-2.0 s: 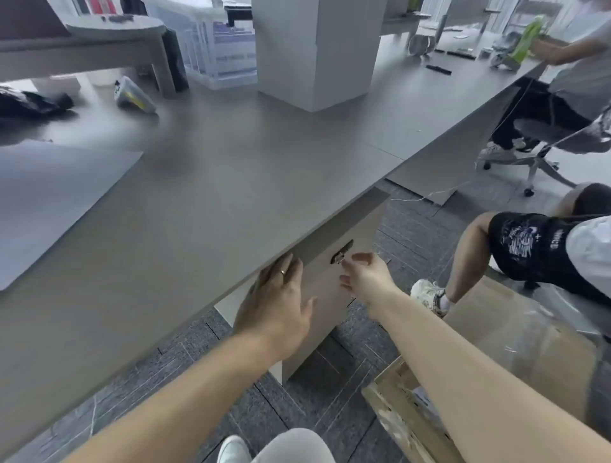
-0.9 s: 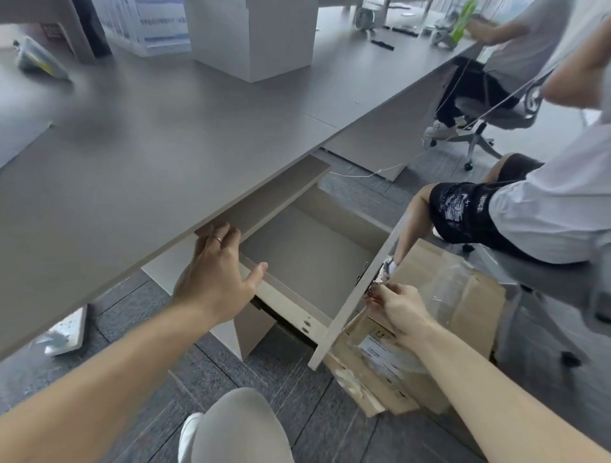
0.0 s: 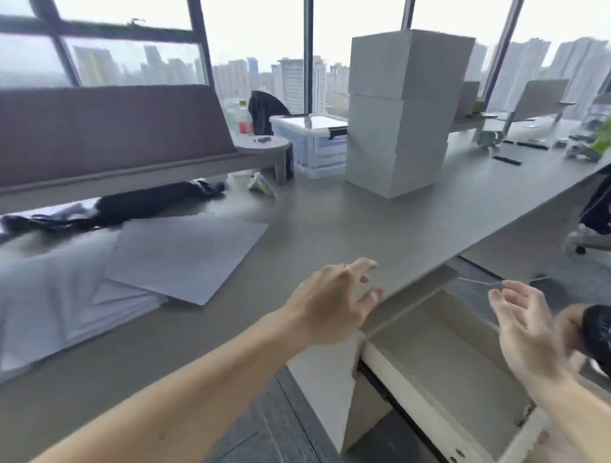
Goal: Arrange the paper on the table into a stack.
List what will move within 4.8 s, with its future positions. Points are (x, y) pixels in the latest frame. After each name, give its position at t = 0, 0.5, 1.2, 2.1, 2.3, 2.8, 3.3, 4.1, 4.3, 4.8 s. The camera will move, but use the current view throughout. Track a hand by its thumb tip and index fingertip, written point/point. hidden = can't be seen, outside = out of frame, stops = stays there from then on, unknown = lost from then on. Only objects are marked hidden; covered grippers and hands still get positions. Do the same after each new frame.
stack of white paper sheets: (119, 272) (119, 272) (91, 303) (69, 311) (55, 314) (27, 326) outside outside outside outside
left hand: (380, 290)/(374, 264) (74, 280)/(61, 267) (123, 262)/(117, 265) (6, 296)/outside (14, 284)/(5, 284) outside outside outside outside outside
right hand: (497, 291)/(501, 282) (193, 256)/(217, 246) (180, 251)/(213, 229) (120, 261)/(143, 248) (107, 269)/(107, 263) (81, 276)/(83, 278) (37, 281)/(36, 283) outside outside outside/(11, 221)

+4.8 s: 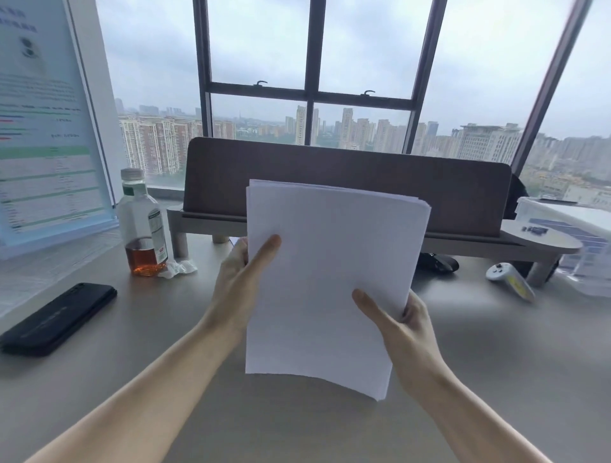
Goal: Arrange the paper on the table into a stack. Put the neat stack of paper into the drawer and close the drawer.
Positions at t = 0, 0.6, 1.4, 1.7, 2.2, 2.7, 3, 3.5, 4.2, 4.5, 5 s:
stack of white paper sheets: (327, 284) (332, 291) (327, 287) (329, 287) (328, 282) (328, 281) (325, 281) (328, 280) outside hidden hidden
left hand: (280, 241)/(283, 234) (358, 216)/(394, 151) (237, 246)/(271, 248) (267, 281)/(274, 271) (263, 281)/(269, 275) (263, 285)/(269, 281) (258, 285)/(269, 289) (268, 290)/(288, 271) outside outside unknown
right hand: (359, 295)/(359, 283) (368, 299)/(363, 293) (388, 294)/(383, 289) (388, 294)/(385, 292) (388, 294)/(382, 286) (385, 286)/(374, 284) (379, 290)/(371, 292) (377, 308)/(370, 302) outside unknown

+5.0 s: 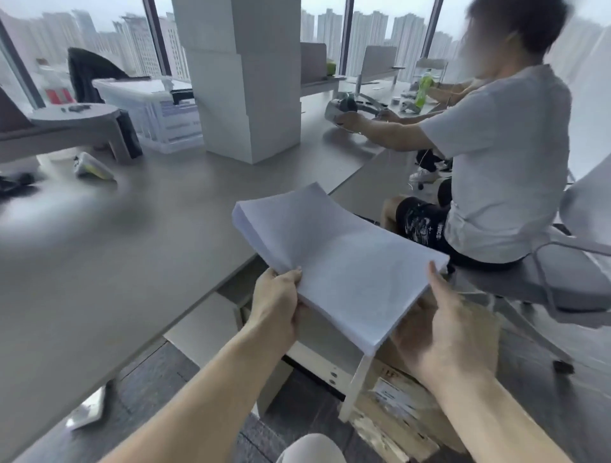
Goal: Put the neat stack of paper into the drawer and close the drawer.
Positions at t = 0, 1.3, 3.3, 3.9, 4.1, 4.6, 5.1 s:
beige cabinet drawer: (334, 348) (334, 348) (334, 348) (325, 315) (322, 316) (292, 275) (274, 276)
stack of white paper sheets: (339, 263) (309, 304) (312, 305) (309, 301) (309, 301) (309, 301) hidden
left hand: (299, 271)/(301, 264) (248, 294)/(255, 260) (245, 318)/(251, 286) (256, 308)/(258, 268) (263, 301)/(258, 267) (279, 297)/(262, 273) (254, 310)/(258, 283)
right hand: (418, 266)/(389, 270) (337, 317)/(342, 319) (342, 314)/(352, 319) (379, 296)/(404, 294) (370, 301)/(387, 301) (310, 277)/(293, 268) (286, 268)/(273, 262)

